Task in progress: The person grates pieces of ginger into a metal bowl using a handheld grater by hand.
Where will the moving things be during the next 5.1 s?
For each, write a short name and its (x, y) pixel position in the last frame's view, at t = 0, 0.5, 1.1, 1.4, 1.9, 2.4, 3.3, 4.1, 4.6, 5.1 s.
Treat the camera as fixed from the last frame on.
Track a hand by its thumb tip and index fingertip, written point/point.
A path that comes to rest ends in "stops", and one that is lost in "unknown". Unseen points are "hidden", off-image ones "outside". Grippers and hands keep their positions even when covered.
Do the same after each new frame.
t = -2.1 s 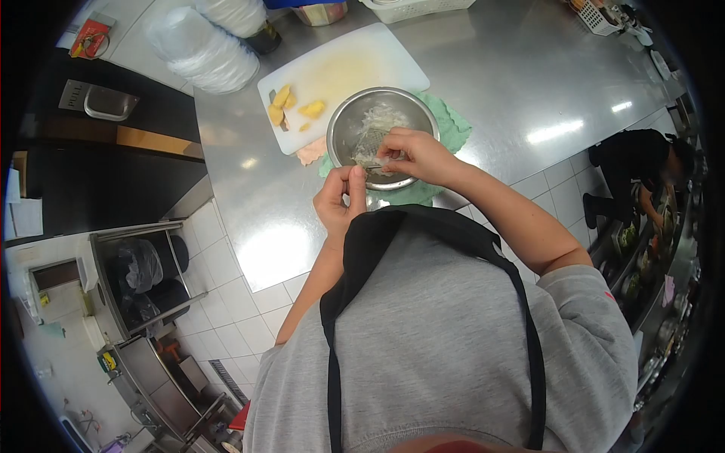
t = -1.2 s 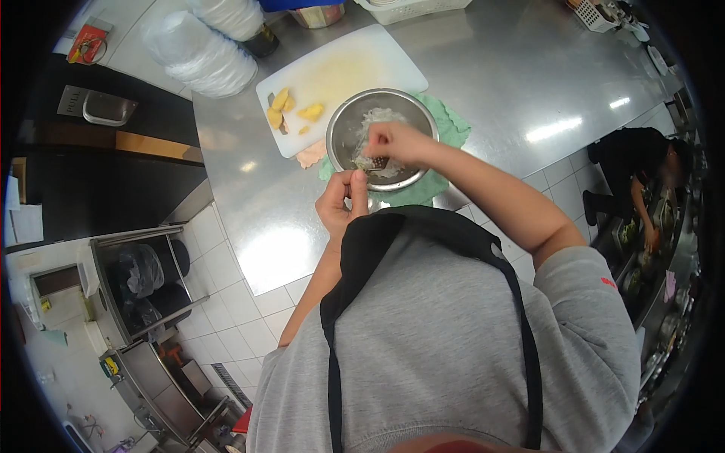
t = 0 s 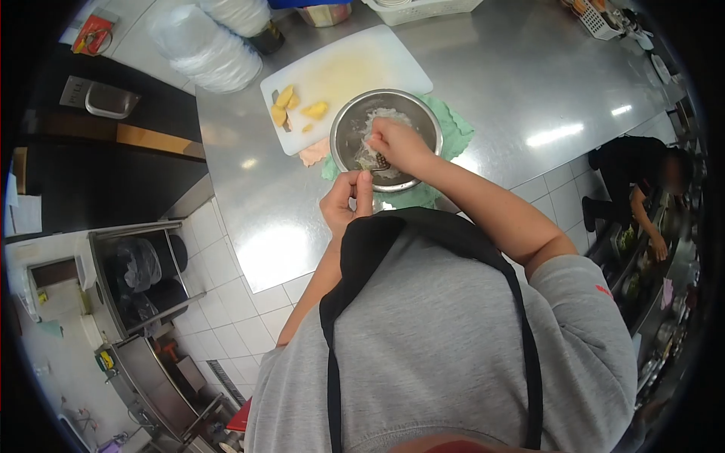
metal handheld grater: (378, 162) (373, 160) (372, 150) (363, 155) (364, 153) (373, 148) (375, 156) (375, 160) (378, 157) (374, 162)
large peeled ginger piece: (284, 95) (284, 95) (284, 95) (284, 95) (281, 86) (390, 120) (377, 142) (372, 146) (382, 137) (376, 148)
left hand: (365, 174)/(367, 182) (368, 173)/(368, 178) (367, 174)/(368, 180) (369, 175)/(368, 179) (372, 175)/(370, 177) (375, 176)/(374, 180) (373, 177)/(373, 183) (373, 177)/(372, 181) (385, 198)/(377, 185) (369, 178)/(367, 181)
right hand: (369, 140)/(382, 137) (376, 147)/(376, 140) (326, 107)/(316, 111) (300, 113)/(292, 116) (292, 92)/(281, 89) (388, 117)/(380, 111) (364, 133)/(376, 129) (360, 135)/(374, 135) (368, 144)/(378, 139) (372, 138)/(379, 135)

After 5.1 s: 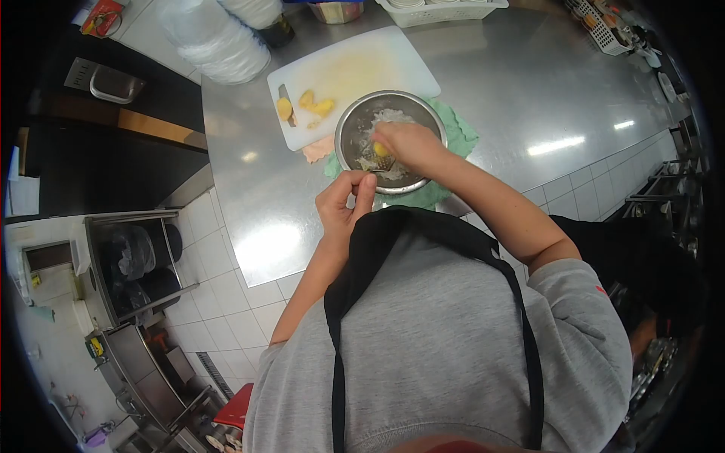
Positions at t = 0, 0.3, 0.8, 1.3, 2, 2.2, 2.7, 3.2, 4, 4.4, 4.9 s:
metal handheld grater: (379, 163) (375, 163) (374, 162) (377, 159) (372, 162) (369, 161) (380, 151) (375, 146) (385, 152) (379, 154) (376, 151)
large peeled ginger piece: (381, 148) (375, 154) hidden hidden hidden hidden (386, 141) (395, 154) (389, 130) (376, 136) hidden
left hand: (374, 179)/(371, 181) (370, 177)/(370, 182) (366, 172)/(368, 180) (371, 169)/(372, 179) (365, 173)/(367, 182) (364, 166)/(367, 174) (315, 188)/(362, 168) (306, 172)/(356, 149) (333, 178)/(366, 163) (334, 164)/(361, 164) (334, 155)/(356, 164)
right hand: (378, 138)/(385, 136) (373, 139)/(382, 131) (375, 152)/(382, 141) (371, 143)/(379, 133) (369, 151)/(374, 143) (367, 149)/(373, 141) (378, 130)/(382, 121) (385, 149)/(385, 144) (385, 136)/(387, 125) (374, 134)/(382, 126) (371, 125)/(381, 120)

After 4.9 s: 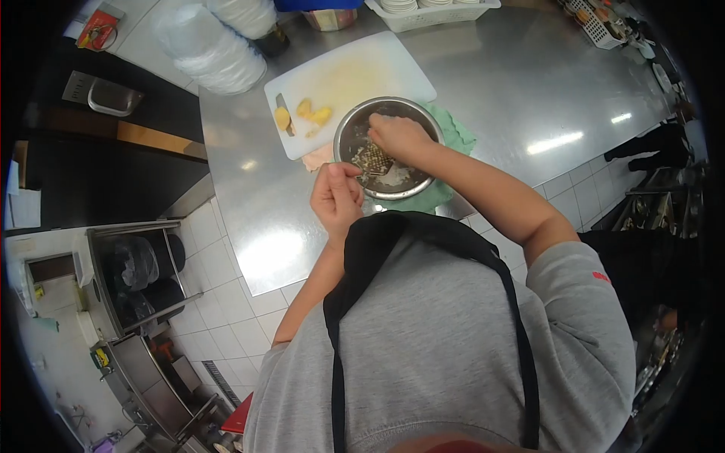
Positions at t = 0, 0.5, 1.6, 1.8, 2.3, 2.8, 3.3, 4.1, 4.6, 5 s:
metal handheld grater: (374, 160) (375, 163) (385, 165) (385, 165) (396, 161) (396, 162) (398, 162) (382, 163) (387, 167) (392, 163)
large peeled ginger piece: hidden hidden (385, 152) (386, 148) (386, 138) (383, 142) (389, 138) (377, 138) (380, 140) (385, 145)
left hand: (332, 164)/(355, 173) (337, 168)/(359, 180) (338, 162)/(358, 175) (338, 162)/(360, 172) (332, 163)/(355, 172) (339, 164)/(361, 175) (343, 166)/(363, 178) (341, 173)/(365, 182) (391, 214)/(388, 196) (339, 181)/(375, 165)
right hand: (368, 132)/(378, 127) (364, 132)/(374, 127) (381, 142)/(387, 138) (370, 151)/(377, 142) (385, 145)/(386, 131) (380, 150)/(383, 145) (384, 153)/(389, 146) (376, 142)/(385, 135) (377, 141)/(386, 134) (386, 152)/(395, 144)

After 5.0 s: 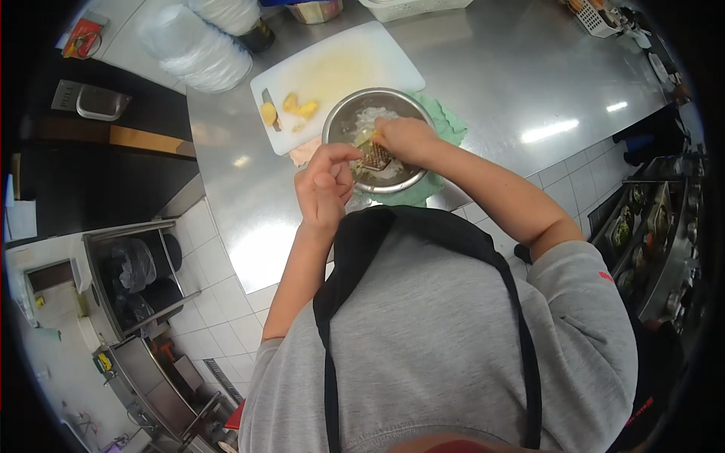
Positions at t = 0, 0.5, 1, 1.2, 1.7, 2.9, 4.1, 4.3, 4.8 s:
metal handheld grater: (375, 156) (386, 162) (376, 163) (384, 155) (369, 155) (360, 156) (371, 154) (365, 166) (371, 154)
large peeled ginger piece: (373, 137) hidden hidden hidden (360, 145) (373, 141) (368, 137) (353, 154) (366, 138)
left hand: (318, 178)/(359, 158) (364, 177)/(371, 169) (326, 149)/(347, 150) (337, 148)/(353, 152) (336, 150)/(352, 158) (316, 151)/(340, 162) (358, 167)/(367, 178) (347, 164)/(359, 175) (338, 162)/(351, 172)
right hand: (373, 144)/(383, 136) (360, 149)/(364, 142) (350, 158)/(357, 151) (358, 144)/(367, 140) (358, 141)/(367, 136) (375, 147)/(380, 137) (373, 136)/(375, 129) (361, 157)/(364, 152) (370, 137)/(377, 133)

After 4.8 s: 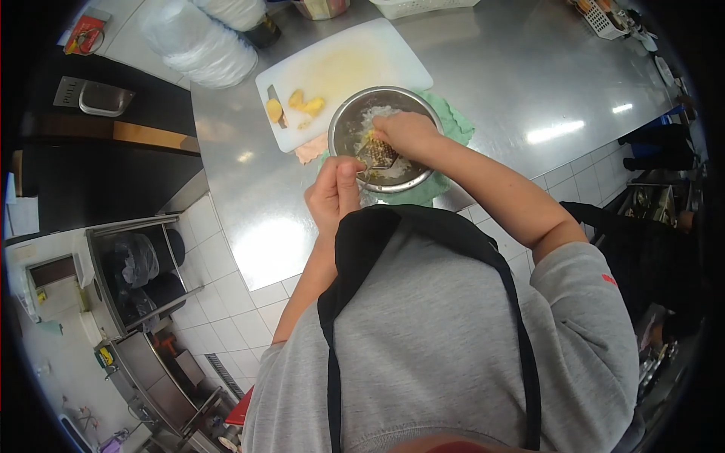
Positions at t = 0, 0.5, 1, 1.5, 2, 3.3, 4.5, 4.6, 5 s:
large peeled ginger piece: (373, 136) (374, 137) (360, 143) (368, 138) (356, 140) (380, 134) (374, 145) (377, 137) (382, 134)
right hand: (377, 136)/(384, 131) (376, 137)/(387, 135) (365, 144)/(375, 141) (371, 138)/(383, 136) (361, 141)/(372, 136) (390, 139)/(380, 130) (387, 150)/(386, 146) (388, 140)/(388, 136) (389, 135)/(395, 131)

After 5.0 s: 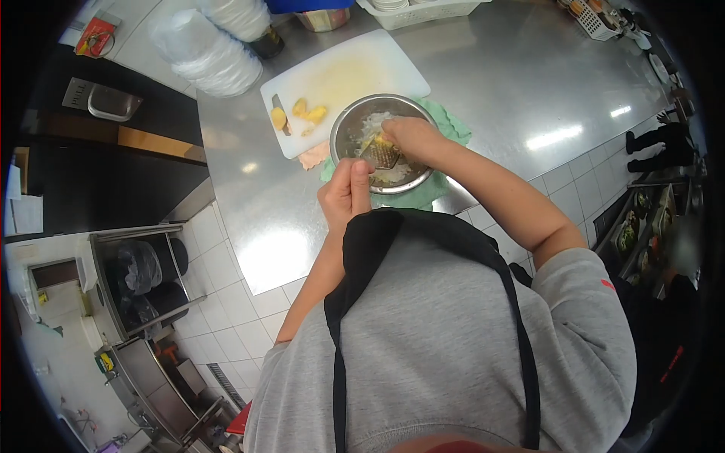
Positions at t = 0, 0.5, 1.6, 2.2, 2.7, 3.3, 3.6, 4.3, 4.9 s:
right hand: (389, 140)/(394, 137) (386, 148)/(389, 146) (387, 141)/(379, 134) (380, 153)/(387, 143) (384, 136)/(387, 130) (377, 130)/(377, 125) (374, 130)/(375, 125) (382, 132)/(378, 125) (386, 137)/(384, 132)

